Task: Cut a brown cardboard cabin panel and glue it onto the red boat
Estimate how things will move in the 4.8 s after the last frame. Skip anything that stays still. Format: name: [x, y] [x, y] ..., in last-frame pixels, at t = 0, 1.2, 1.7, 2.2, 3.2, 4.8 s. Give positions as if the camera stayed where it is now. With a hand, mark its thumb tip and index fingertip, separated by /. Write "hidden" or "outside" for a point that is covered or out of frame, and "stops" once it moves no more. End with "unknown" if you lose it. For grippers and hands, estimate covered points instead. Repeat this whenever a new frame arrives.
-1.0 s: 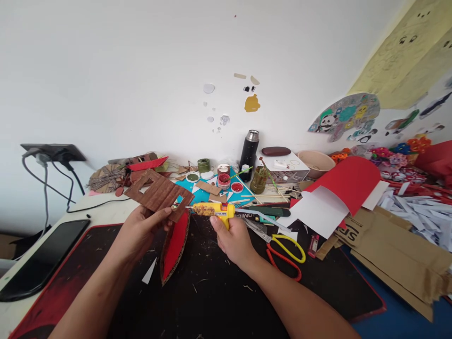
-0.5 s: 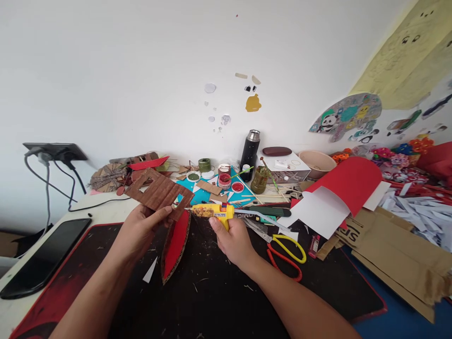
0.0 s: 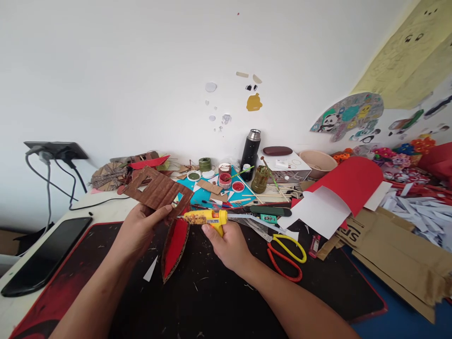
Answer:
yellow hot glue gun: [209, 218] [209, 218] [210, 217] [211, 217] [214, 214] [222, 206]
right hand: [205, 225]/[219, 241] [204, 225]/[218, 241] [205, 224]/[215, 238] [206, 224]/[219, 240] [209, 220]/[219, 236] [217, 211]/[221, 225]

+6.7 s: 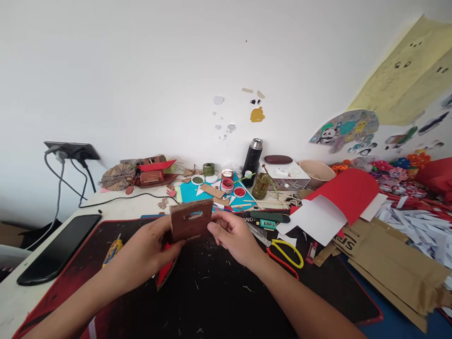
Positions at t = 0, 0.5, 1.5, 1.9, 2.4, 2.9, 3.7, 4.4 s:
brown cardboard cabin panel with windows: [191, 220] [208, 219] [239, 205] [241, 218] [219, 243] [213, 223] [214, 207] [209, 207]
red cardboard boat hull: [167, 267] [167, 267] [211, 234] [208, 229] [208, 231] stops
left hand: [185, 243]/[194, 225] [157, 231]/[184, 208] [205, 251]/[202, 234] [200, 244]/[201, 222] [203, 235]/[223, 222] [210, 222]/[218, 224] [196, 243]/[198, 219] [198, 242]/[201, 220]
right hand: [206, 225]/[204, 223] [218, 215]/[220, 227] [248, 202]/[248, 215] [252, 212]/[251, 226] [229, 226]/[232, 241] [221, 230]/[223, 222] [215, 212]/[218, 212] [212, 210]/[214, 211]

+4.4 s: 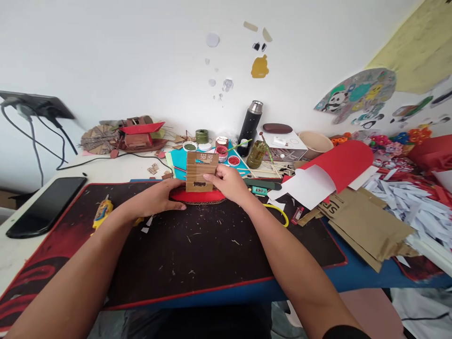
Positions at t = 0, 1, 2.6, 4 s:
left hand: [189, 204]/[194, 185] [192, 191]/[195, 181] [195, 188]/[195, 181] [192, 187]/[188, 185]
right hand: [204, 175]/[207, 177] [204, 177]/[207, 177] [210, 190]/[216, 190] [210, 189]/[216, 191]

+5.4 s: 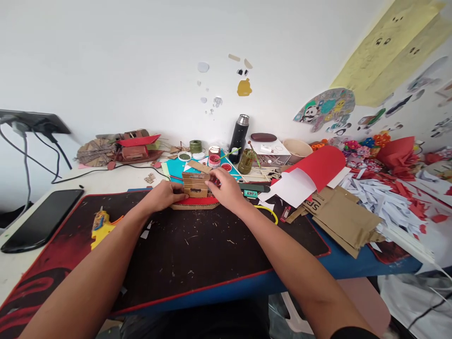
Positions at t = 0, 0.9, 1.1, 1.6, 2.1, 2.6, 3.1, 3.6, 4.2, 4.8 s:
brown cardboard cabin panel with windows: [196, 183] [194, 190] [196, 187] [197, 191] [194, 201] [197, 194] [196, 196] stops
right hand: [207, 181]/[206, 178] [209, 184]/[210, 189] [210, 180]/[209, 197] [209, 182]/[208, 201] [202, 197]/[213, 202] [204, 193]/[210, 197] [203, 199]/[210, 201] [204, 202]/[211, 203] [203, 205]/[210, 206] [203, 205]/[210, 207]

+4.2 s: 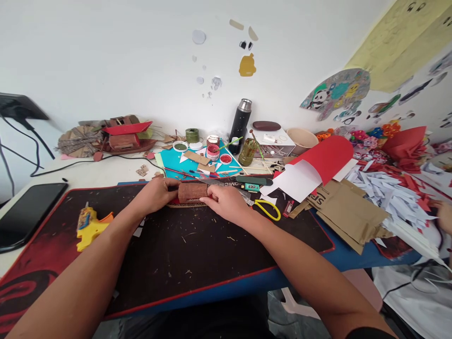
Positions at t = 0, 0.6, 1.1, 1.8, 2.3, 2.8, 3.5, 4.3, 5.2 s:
brown cardboard cabin panel with windows: [192, 193] [193, 192] [193, 193] [183, 197] [187, 188] [195, 174] [205, 181] [206, 184] [141, 183]
red cardboard boat hull: [190, 204] [190, 204] [191, 203] [193, 205] [195, 198] [196, 184] [200, 190] [203, 194] [151, 203]
left hand: [184, 190]/[187, 190] [184, 190]/[187, 191] [185, 190]/[188, 191] [182, 190]/[183, 193] [179, 183]/[186, 179] unknown
right hand: [201, 200]/[209, 201] [201, 200]/[209, 202] [208, 194]/[208, 198] [213, 186]/[212, 188] [207, 193]/[205, 196] [211, 182]/[210, 186] [206, 190]/[204, 187] [205, 194]/[202, 189] [214, 191]/[211, 198]

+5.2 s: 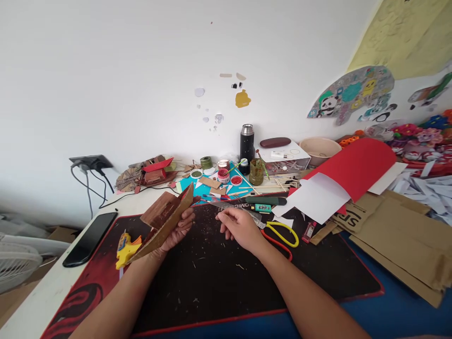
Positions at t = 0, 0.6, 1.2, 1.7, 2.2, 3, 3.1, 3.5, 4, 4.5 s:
brown cardboard cabin panel with windows: [160, 210] [200, 195] [210, 203] [204, 205] [210, 213] [212, 218] [212, 218] [206, 214] [207, 218] [207, 219]
red cardboard boat hull: [167, 227] [201, 207] [204, 212] [203, 214] [209, 222] [211, 227] [211, 227] [204, 221] stops
left hand: [185, 204]/[195, 194] [186, 197]/[191, 195] [195, 204]/[197, 196] [192, 201]/[198, 197] [198, 202]/[208, 201] [205, 206]/[210, 203] [205, 207]/[209, 203] [199, 203]/[202, 199] [201, 206]/[202, 196] [201, 208]/[203, 198]
right hand: [218, 215]/[217, 221] [233, 198]/[229, 205] [227, 203]/[226, 205] [218, 215]/[218, 207] [224, 217]/[218, 208] [225, 220]/[216, 212] [225, 221]/[216, 213] [221, 219]/[217, 211] [215, 219]/[216, 217] [215, 221]/[217, 220]

